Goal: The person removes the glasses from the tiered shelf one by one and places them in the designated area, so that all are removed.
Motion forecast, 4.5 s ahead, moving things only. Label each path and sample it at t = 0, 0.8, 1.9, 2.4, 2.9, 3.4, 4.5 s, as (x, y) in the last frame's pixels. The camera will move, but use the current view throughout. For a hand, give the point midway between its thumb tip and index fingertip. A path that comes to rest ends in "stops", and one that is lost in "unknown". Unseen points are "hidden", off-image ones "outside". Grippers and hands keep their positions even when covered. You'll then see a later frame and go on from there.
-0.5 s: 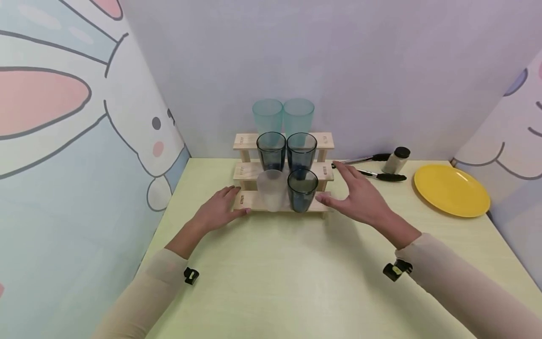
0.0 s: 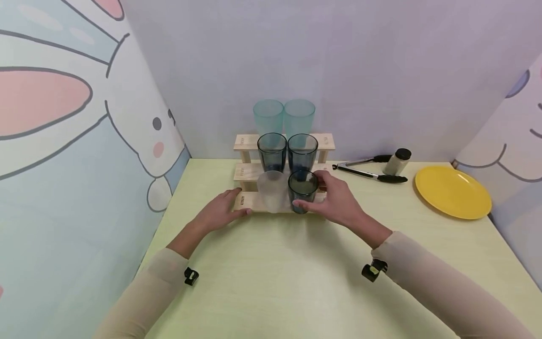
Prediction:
dark smoky glass: (303, 190) (303, 191) (347, 191) (361, 189) stops
right hand: (304, 191) (298, 186) (346, 184) (357, 183) (358, 178) (358, 177) (361, 172)

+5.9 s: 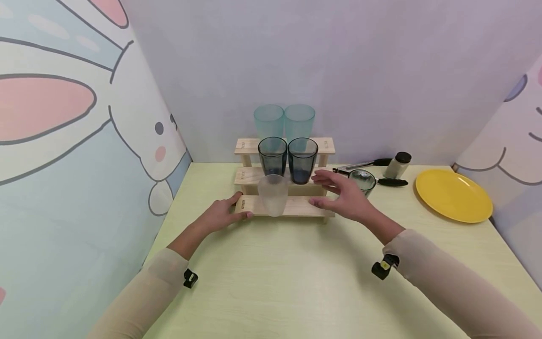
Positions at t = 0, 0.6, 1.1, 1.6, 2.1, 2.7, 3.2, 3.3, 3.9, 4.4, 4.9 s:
frosted clear glass: (273, 195) (273, 195) (274, 194) (273, 194) (282, 192) (307, 196) (334, 198) (341, 199) (376, 203) (392, 199) (390, 191)
right hand: (313, 188) (285, 194) (271, 193) (268, 192) (276, 190) (301, 195) (328, 197) (335, 198) (374, 202) (391, 197) (389, 187)

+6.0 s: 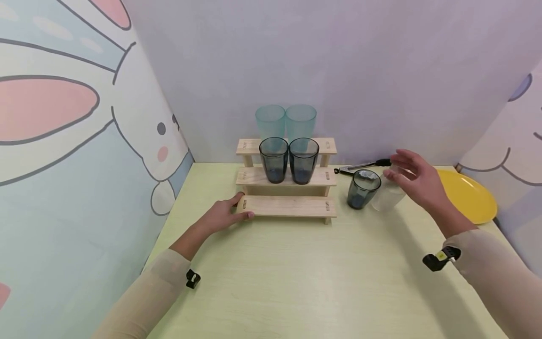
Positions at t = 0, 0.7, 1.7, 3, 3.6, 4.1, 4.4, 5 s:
dark smoky glass: (303, 160) (303, 160) (303, 160) (314, 150) (337, 147) (355, 148) (368, 148) (397, 152)
right hand: (395, 161) (340, 157) (303, 150) (310, 135) (332, 133) (351, 135) (367, 136) (397, 140)

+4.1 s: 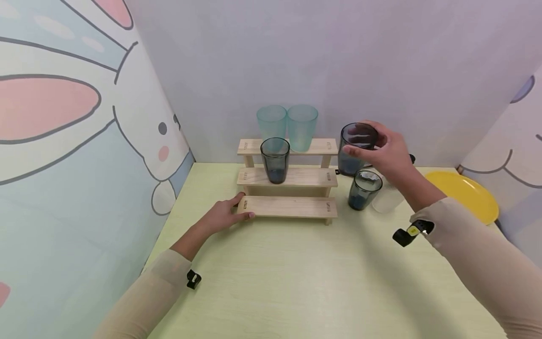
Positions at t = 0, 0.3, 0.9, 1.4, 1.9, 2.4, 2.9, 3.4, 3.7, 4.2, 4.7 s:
dark smoky glass: (357, 149) (370, 149) (398, 153) (418, 155) (432, 160) (437, 165) (435, 173) (426, 189) (423, 193) stops
right hand: (353, 136) (369, 137) (399, 141) (419, 144) (432, 149) (441, 155) (438, 165) (429, 181) (425, 185) (424, 188) (424, 183)

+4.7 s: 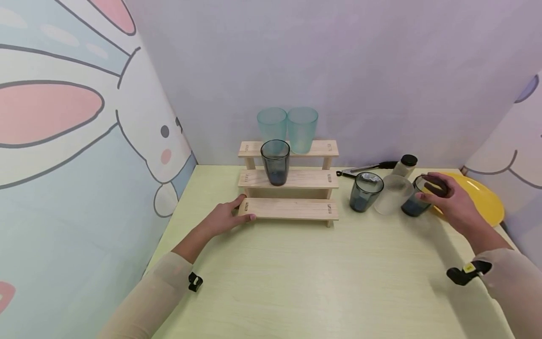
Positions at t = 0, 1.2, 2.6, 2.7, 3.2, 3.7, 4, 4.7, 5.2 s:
right hand: (426, 185) (379, 157) (298, 161) (293, 161) (278, 154) (272, 152) stops

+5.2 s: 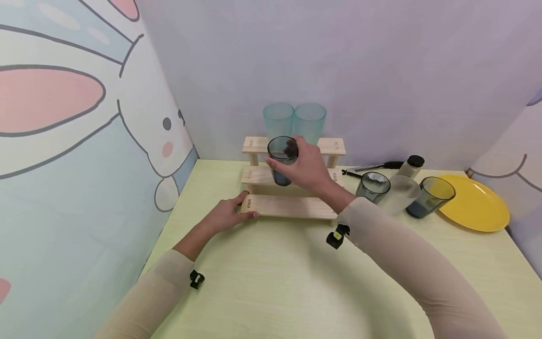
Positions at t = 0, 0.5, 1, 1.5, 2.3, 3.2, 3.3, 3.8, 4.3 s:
dark smoky glass: (283, 160) (300, 165) (326, 172) (352, 179) (370, 201) (379, 218) stops
right hand: (278, 150) (294, 156) (323, 163) (348, 171) (367, 196) (379, 212) stops

